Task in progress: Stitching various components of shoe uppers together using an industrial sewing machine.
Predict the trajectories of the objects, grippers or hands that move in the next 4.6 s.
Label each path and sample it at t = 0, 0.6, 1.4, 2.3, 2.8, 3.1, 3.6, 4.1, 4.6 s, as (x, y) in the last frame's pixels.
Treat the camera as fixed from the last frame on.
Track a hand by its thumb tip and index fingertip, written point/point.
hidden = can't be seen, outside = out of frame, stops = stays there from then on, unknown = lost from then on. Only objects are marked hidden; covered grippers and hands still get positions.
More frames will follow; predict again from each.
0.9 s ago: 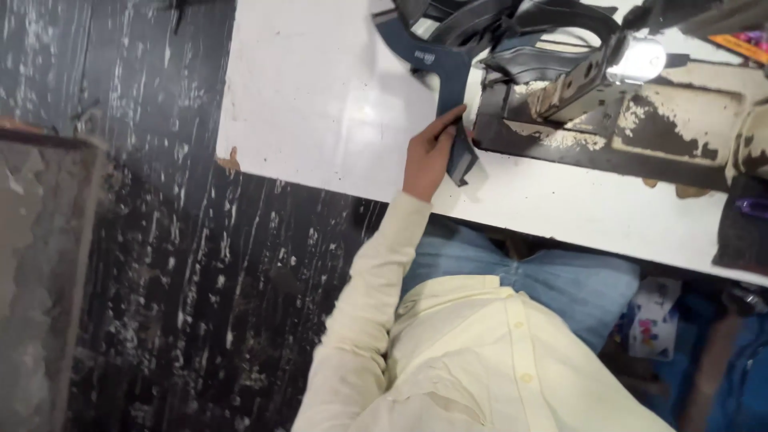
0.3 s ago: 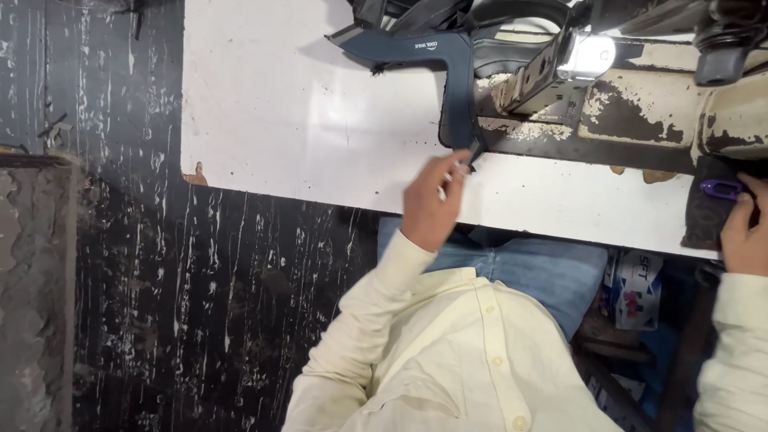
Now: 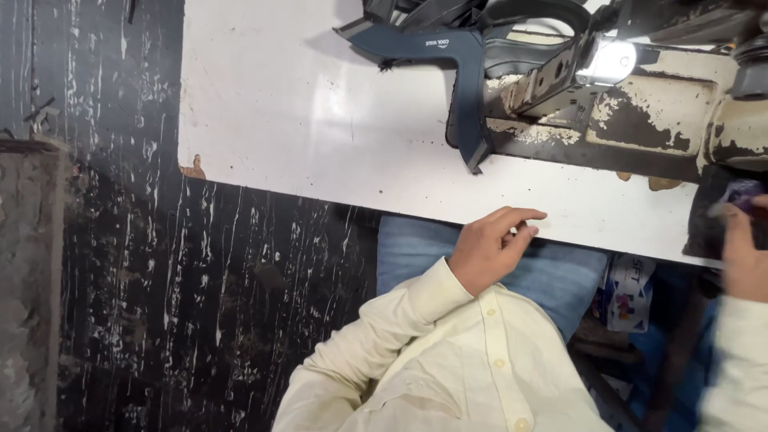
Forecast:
purple-handled thread snips: (737, 196) hidden hidden (563, 85) (596, 104) (581, 82) (586, 95) (587, 102) (589, 125)
left hand: (534, 231)/(543, 215) (492, 173)/(497, 149) (517, 168)/(519, 134) (600, 79)/(601, 42) (619, 84)/(621, 57) (609, 60)/(613, 51) (615, 77)/(619, 66) (619, 75)/(622, 72) (521, 163)/(523, 153)
right hand: (738, 207)/(734, 204) (552, 179)/(550, 166) (578, 154)/(581, 123) (628, 136)/(617, 147) (669, 134)/(647, 147) (661, 136)/(641, 147) (722, 200)/(722, 144) (555, 205)/(579, 124) (604, 112)/(588, 100)

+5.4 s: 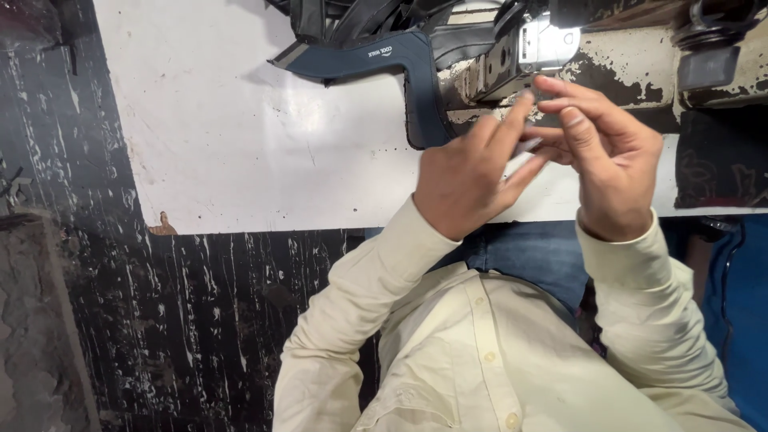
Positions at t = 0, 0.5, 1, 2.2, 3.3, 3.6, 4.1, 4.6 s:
purple-handled thread snips: (522, 148) (494, 122) (492, 109) (496, 108) (503, 113) (462, 107) (671, 108) (503, 173)
left hand: (541, 158)/(528, 104) (508, 105)/(526, 64) (518, 78)/(513, 50) (520, 85)/(516, 51) (518, 83)/(523, 42) (480, 94)/(454, 34) (634, 63)/outside (525, 155)/(509, 136)
right hand: (568, 113)/(548, 102) (577, 81)/(581, 56) (551, 78)/(564, 49) (543, 61)/(546, 34) (556, 57)/(553, 48) (622, 54)/(600, 54) (547, 73)/(589, 25) (616, 106)/(621, 104)

